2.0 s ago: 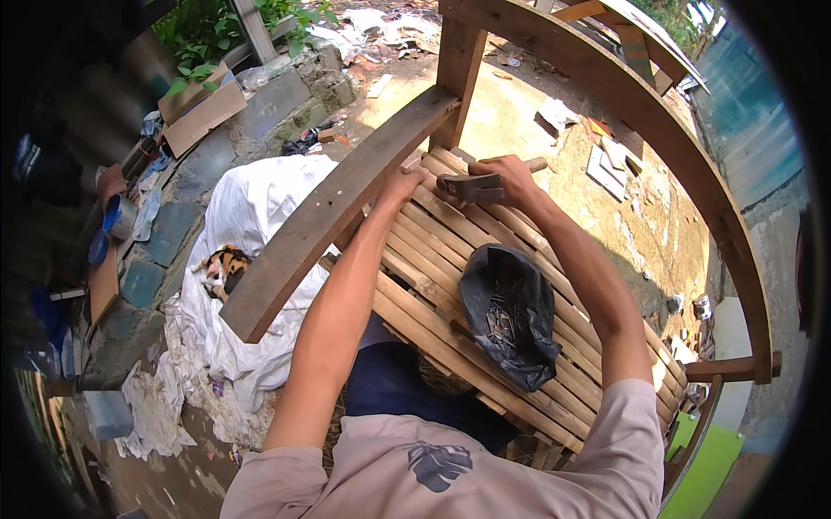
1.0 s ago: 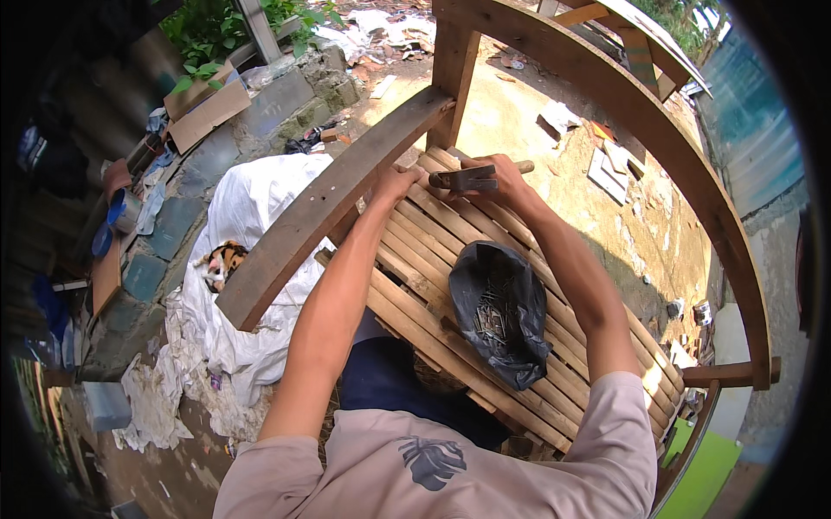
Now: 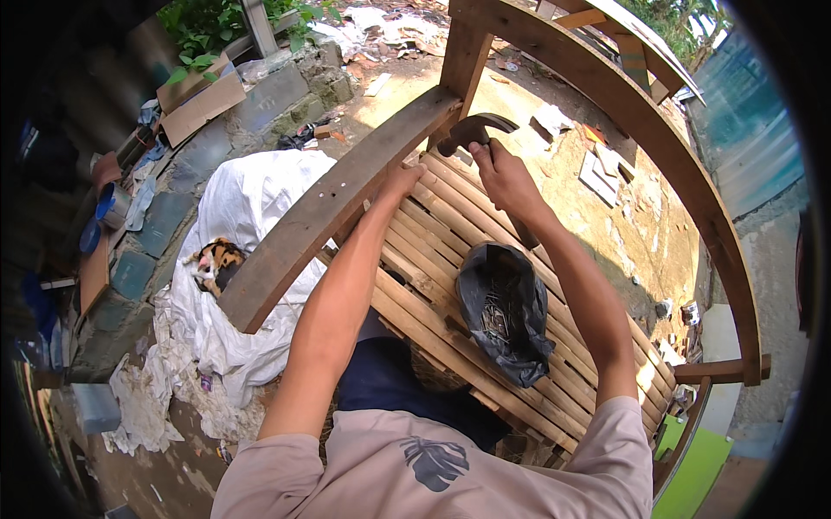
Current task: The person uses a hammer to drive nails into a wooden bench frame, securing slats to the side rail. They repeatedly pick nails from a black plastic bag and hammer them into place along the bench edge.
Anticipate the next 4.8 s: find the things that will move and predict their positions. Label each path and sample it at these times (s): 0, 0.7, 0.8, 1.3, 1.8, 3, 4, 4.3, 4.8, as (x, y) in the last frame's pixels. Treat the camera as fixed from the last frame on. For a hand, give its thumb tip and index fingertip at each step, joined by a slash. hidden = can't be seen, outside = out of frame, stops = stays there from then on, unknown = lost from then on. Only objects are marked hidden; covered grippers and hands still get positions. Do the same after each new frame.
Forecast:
claw hammer with wooden handle: (473, 132) (473, 138) (485, 120) (463, 164) (464, 140) (465, 163) (554, 246) stops
left hand: (427, 165)/(416, 171) (431, 167)/(417, 175) (429, 166)/(414, 173) (433, 165)/(418, 173) (430, 166)/(413, 170) (424, 163)/(404, 166) (408, 174)/(395, 177) stops
right hand: (471, 147)/(482, 162) (471, 150)/(486, 164) (480, 132)/(492, 145) (457, 177)/(476, 181) (459, 155)/(479, 162) (466, 179)/(483, 182) (533, 273)/(552, 261) (531, 279)/(551, 268) (532, 279)/(552, 270)

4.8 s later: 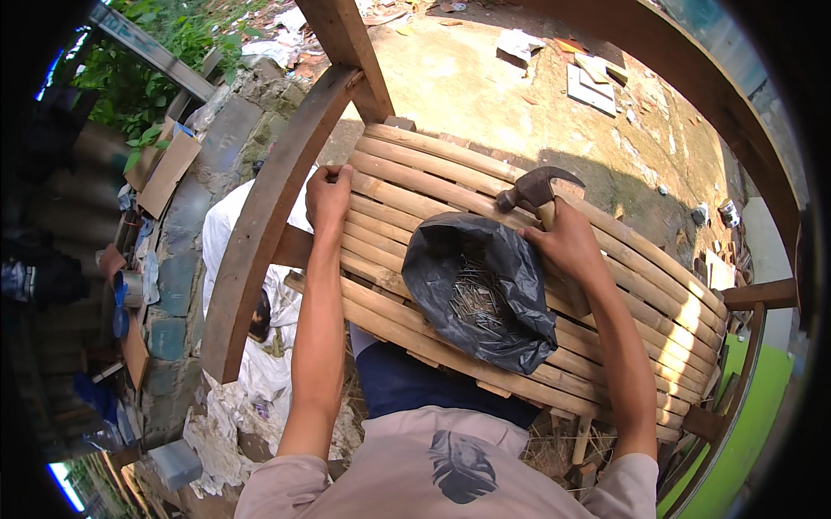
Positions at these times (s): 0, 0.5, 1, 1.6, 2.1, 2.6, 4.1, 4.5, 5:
claw hammer with wooden handle: (539, 192) (535, 182) (564, 220) (538, 248) (534, 247) (542, 214) (412, 141) stops
small metal nail: hidden hidden hidden hidden hidden (379, 216) (347, 169) (358, 164) (362, 166)
left hand: (348, 167)/(341, 171) (395, 188)/(379, 173) (463, 308)/(469, 295) (482, 296)/(465, 288) (475, 289)/(470, 282) (377, 222)/(381, 217) (351, 171)/(348, 169) (358, 167)/(358, 162) (365, 168)/(361, 165)
right hand: (522, 232)/(546, 212) (524, 212)/(542, 200) (522, 256)/(541, 256) (510, 276)/(517, 275) (507, 273)/(514, 276) (509, 251)/(523, 253) (415, 194)/(433, 172) stops

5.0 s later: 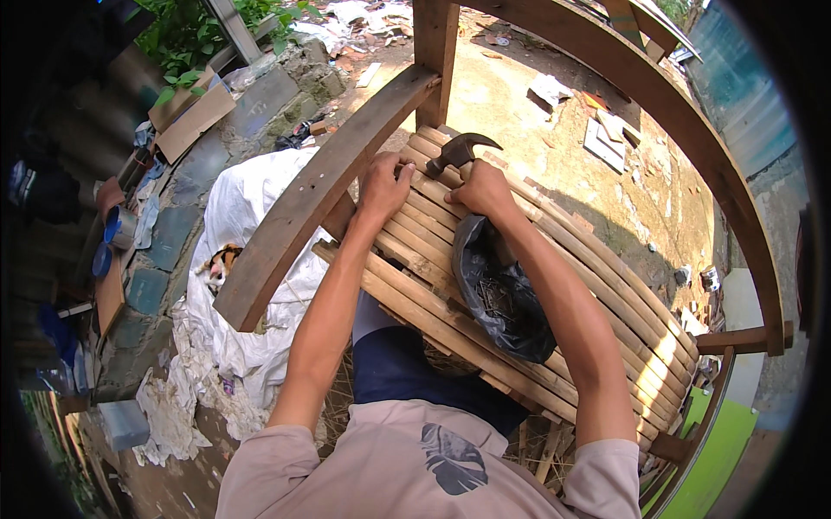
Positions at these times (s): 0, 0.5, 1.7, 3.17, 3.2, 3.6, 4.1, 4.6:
claw hammer with wooden handle: (460, 153) (460, 153) (469, 139) (440, 139) (442, 139) (443, 138) (436, 116) (446, 128)
left hand: (410, 164)/(405, 161) (411, 168)/(404, 164) (415, 169)/(411, 165) (415, 174)/(412, 169) (415, 174)/(412, 169) (402, 157)/(388, 157) (399, 161)/(391, 166) (407, 161)/(398, 166)
right hand: (447, 199)/(470, 186) (447, 199)/(470, 187) (454, 166)/(476, 179) (440, 167)/(454, 161) (442, 165)/(455, 160) (441, 162)/(459, 157) (433, 140)/(452, 141) (444, 154)/(459, 151)

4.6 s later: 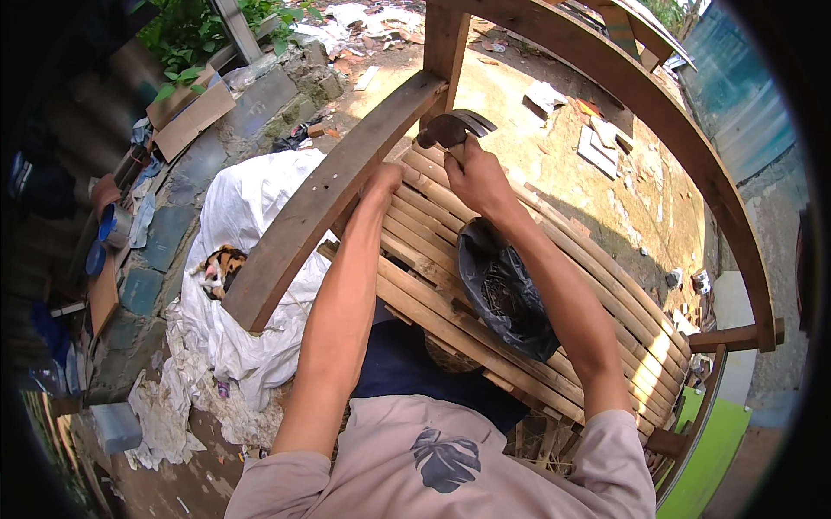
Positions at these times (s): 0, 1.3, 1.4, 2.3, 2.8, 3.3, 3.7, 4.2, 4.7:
claw hammer with wooden handle: (448, 132) (443, 154) (447, 131) (436, 156) (434, 136) (505, 163) (521, 183) (523, 187) (528, 189)
left hand: (405, 165)/(396, 170) (413, 166)/(405, 171) (398, 165)/(390, 169) (395, 153)/(386, 157) (384, 146)/(374, 147) (389, 162)/(382, 159) (384, 181)/(375, 180) (376, 174)/(365, 174) (431, 168)/(419, 155)
right hand: (445, 158)/(459, 155) (442, 178)/(455, 173) (444, 158)/(460, 152) (442, 181)/(452, 171) (434, 169)/(446, 159) (506, 192)/(515, 185) (516, 205)/(517, 210) stops

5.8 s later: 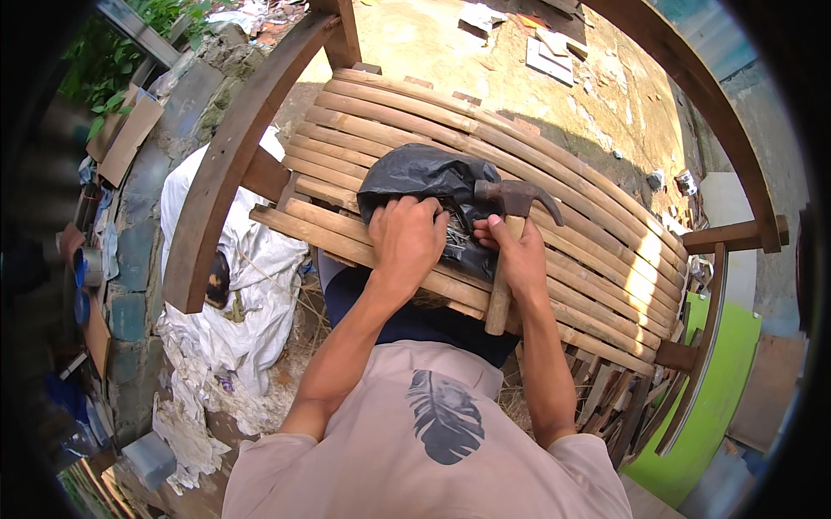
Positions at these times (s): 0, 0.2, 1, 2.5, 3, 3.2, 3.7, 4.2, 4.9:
claw hammer with wooden handle: (515, 202) (515, 203) (515, 202) (382, 74) (371, 94) (371, 94) (372, 94) (370, 93) (339, 92)
left hand: (444, 216)/(435, 207) (441, 212)/(431, 209) (434, 206)/(424, 205) (323, 130)/(317, 131) (320, 129)/(317, 127) (323, 131)/(320, 131) (320, 132)/(319, 134) (324, 134)/(321, 131) (328, 133)/(327, 129)
right hand: (493, 215)/(489, 213) (494, 214)/(489, 214) (491, 214)/(490, 215) (379, 108)/(391, 106) (368, 120)/(369, 124) (367, 121)/(371, 127) (366, 120)/(369, 127) (367, 119)/(370, 125) (340, 119)/(363, 107)

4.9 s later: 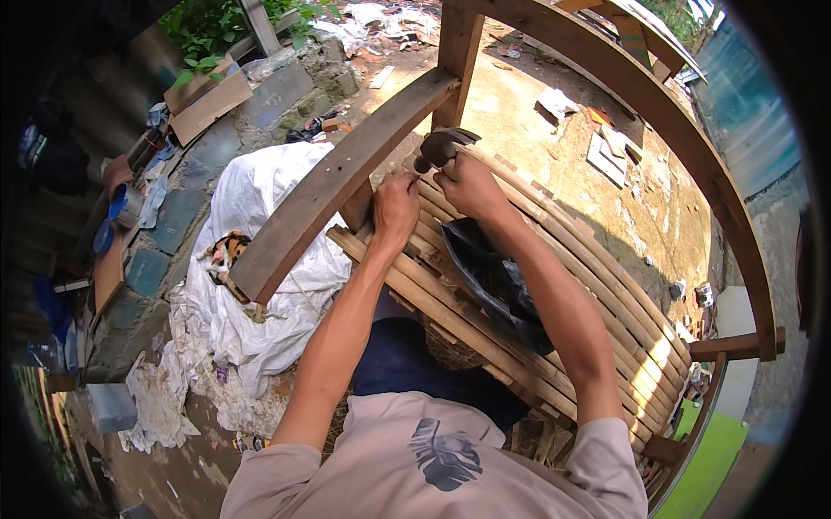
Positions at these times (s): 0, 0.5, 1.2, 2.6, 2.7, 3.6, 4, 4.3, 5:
claw hammer with wooden handle: (439, 149) (437, 152) (439, 144) (441, 136) (442, 131) (440, 154) (438, 159) (436, 158) (467, 171)
left hand: (416, 183)/(416, 178) (415, 184)/(417, 176) (419, 183)/(419, 175) (437, 208)/(404, 178) (439, 210)/(406, 178) (440, 233)/(409, 193) (437, 241)/(403, 197) stops
right hand: (435, 175)/(455, 170) (435, 181)/(453, 172) (436, 172)/(452, 167) (441, 164)/(456, 157) (440, 163)/(453, 155) (447, 180)/(453, 176) (449, 189)/(454, 172) (451, 181)/(457, 171) (466, 182)/(467, 169)

